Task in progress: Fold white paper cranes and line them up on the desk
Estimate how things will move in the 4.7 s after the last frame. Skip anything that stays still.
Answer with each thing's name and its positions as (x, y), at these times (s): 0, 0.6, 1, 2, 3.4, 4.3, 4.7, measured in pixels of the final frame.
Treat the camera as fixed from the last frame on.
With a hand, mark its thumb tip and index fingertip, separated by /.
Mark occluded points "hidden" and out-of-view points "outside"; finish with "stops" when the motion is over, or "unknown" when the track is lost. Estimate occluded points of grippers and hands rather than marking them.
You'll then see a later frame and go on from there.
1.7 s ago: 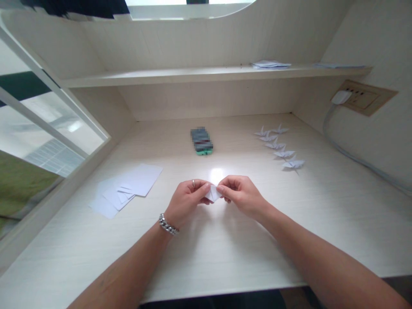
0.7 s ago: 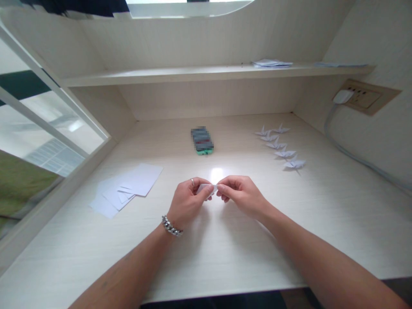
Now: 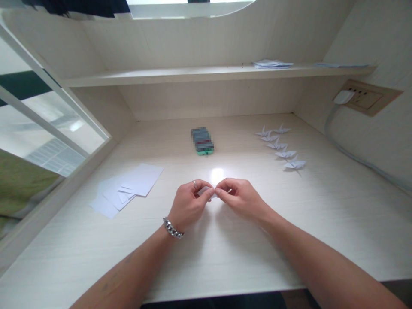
partly folded white origami paper: (212, 193) (212, 188) (217, 201) (222, 195) (218, 180) (214, 185) (213, 184)
left hand: (216, 190)/(214, 193) (211, 183)/(210, 186) (218, 193)/(217, 203) (214, 193)/(214, 199) (218, 179)/(216, 183) (214, 184)/(213, 187) (212, 183)/(210, 184)
right hand: (218, 191)/(216, 196) (220, 186)/(220, 191) (220, 191)/(219, 195) (227, 184)/(227, 188) (224, 179)/(222, 183) (218, 183)/(218, 189) (223, 181)/(222, 184)

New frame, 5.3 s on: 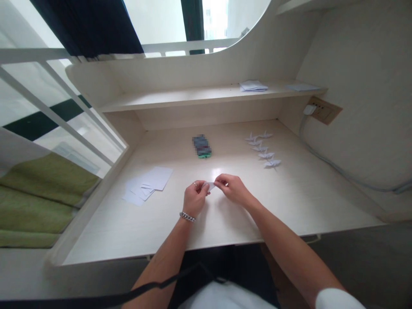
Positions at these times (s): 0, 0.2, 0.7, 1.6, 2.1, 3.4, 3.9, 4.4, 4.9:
partly folded white origami paper: (211, 185) (212, 187) (209, 186) (211, 171) (210, 173) (210, 178) (209, 179) (210, 179) (213, 181)
left hand: (210, 184)/(209, 185) (211, 186)/(211, 187) (206, 184)/(205, 186) (210, 175)/(212, 168) (208, 173)/(207, 172) (207, 174)/(207, 172) (205, 172)/(207, 172) (207, 175)/(207, 171) (208, 177)/(209, 176)
right hand: (215, 183)/(214, 185) (216, 185)/(216, 189) (221, 185)/(219, 188) (213, 166)/(211, 167) (208, 179)/(210, 166) (213, 173)/(213, 176) stops

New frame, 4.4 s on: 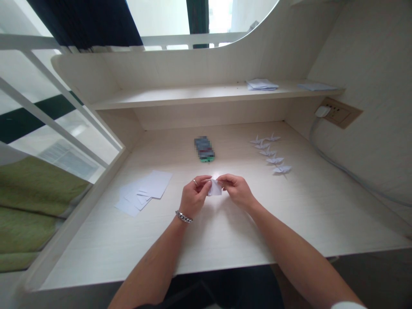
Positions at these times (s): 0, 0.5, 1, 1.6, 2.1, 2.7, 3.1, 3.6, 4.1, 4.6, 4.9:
partly folded white origami paper: (215, 188) (218, 190) (214, 187) (212, 187) (213, 188) (210, 184) (208, 184) (211, 184) (207, 185) stops
left hand: (212, 183)/(212, 178) (213, 186)/(214, 184) (215, 188)/(213, 175) (213, 186)/(208, 187) (212, 191)/(212, 180) (210, 186)/(211, 177) (206, 186)/(208, 177) (209, 188)/(212, 179) stops

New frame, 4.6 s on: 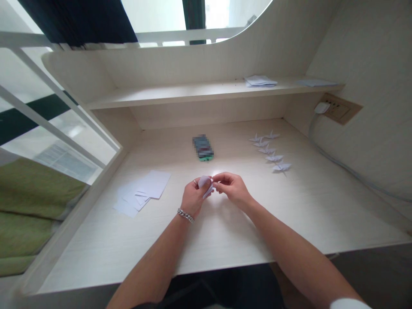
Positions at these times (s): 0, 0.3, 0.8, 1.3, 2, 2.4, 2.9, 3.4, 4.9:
partly folded white origami paper: (207, 185) (207, 185) (209, 186) (212, 186) (211, 186) (211, 187) (211, 186) (211, 187) (216, 196)
left hand: (212, 181)/(212, 179) (213, 181)/(213, 181) (215, 185)/(214, 179) (217, 186)/(215, 177) (217, 187)/(215, 178) (217, 187)/(216, 180) (216, 186)/(214, 179) (217, 187)/(215, 179) (219, 196)/(216, 201)

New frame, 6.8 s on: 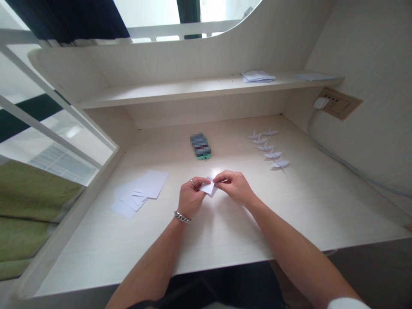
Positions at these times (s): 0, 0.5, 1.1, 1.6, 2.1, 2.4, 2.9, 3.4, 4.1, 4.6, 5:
partly folded white origami paper: (209, 187) (211, 188) (213, 181) (214, 183) (215, 185) (215, 185) (213, 186) (213, 186) (212, 190) (213, 195) (212, 194)
left hand: (211, 188)/(211, 183) (213, 182)/(211, 183) (211, 183)/(211, 179) (212, 182)/(213, 180) (212, 183)/(213, 183) (211, 183)/(213, 185) (211, 183)/(210, 183) (213, 186)/(211, 184) (213, 186)/(210, 186) (216, 192)/(214, 192) (216, 191)/(213, 192)

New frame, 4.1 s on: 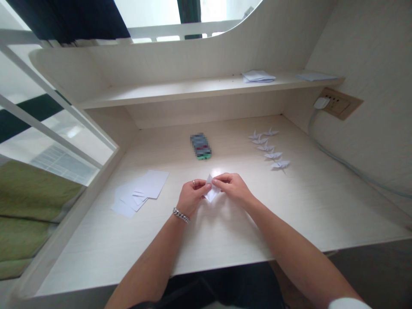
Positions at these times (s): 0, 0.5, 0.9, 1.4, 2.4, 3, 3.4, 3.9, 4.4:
partly folded white origami paper: (212, 190) (213, 195) (213, 194) (214, 197) (213, 194) (213, 188) (212, 185) (213, 183) (213, 181)
left hand: (213, 186)/(211, 186) (216, 192)/(214, 192) (216, 192)/(213, 192) (216, 191)/(215, 191) (216, 187)/(213, 187) (212, 187)/(210, 184) (214, 187)/(210, 181) (216, 187)/(211, 180) (216, 189)/(211, 176)
right hand: (213, 182)/(210, 184) (216, 182)/(214, 180) (215, 181)/(215, 176) (215, 184)/(215, 179) (212, 184)/(213, 185) (212, 186)/(211, 186) (212, 183)/(212, 183) (211, 181)/(213, 180) (212, 182)/(214, 179)

